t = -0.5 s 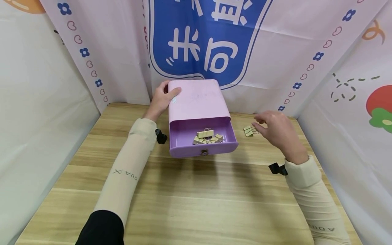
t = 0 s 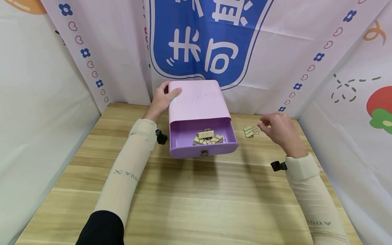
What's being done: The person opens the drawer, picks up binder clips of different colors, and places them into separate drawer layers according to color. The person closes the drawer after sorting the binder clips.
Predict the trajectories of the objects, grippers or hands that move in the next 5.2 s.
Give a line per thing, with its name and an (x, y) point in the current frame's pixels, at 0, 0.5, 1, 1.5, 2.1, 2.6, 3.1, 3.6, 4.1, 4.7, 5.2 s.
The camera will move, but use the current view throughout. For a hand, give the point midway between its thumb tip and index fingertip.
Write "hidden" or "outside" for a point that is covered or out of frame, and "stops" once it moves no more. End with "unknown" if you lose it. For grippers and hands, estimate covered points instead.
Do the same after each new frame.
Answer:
bunch of yellow binder clips: (250, 131) (250, 131) (250, 131) (250, 131) (250, 131) (251, 129) (251, 125) (250, 123) (248, 127) (250, 131) (243, 127)
right hand: (254, 124) (254, 124) (253, 125) (252, 128) (249, 129) (249, 124) (248, 122) (247, 119) (246, 122) (248, 124) (243, 119)

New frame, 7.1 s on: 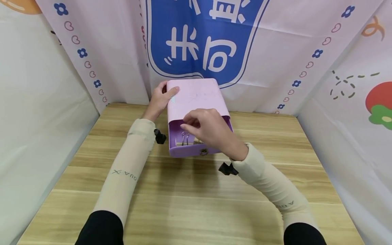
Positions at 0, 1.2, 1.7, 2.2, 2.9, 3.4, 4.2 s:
purple top drawer: (200, 142) (200, 142) (200, 142) (201, 138) (202, 133) (200, 128) (199, 126)
right hand: (178, 126) (205, 155) (201, 160) (200, 156) (202, 148) (199, 140) (197, 134)

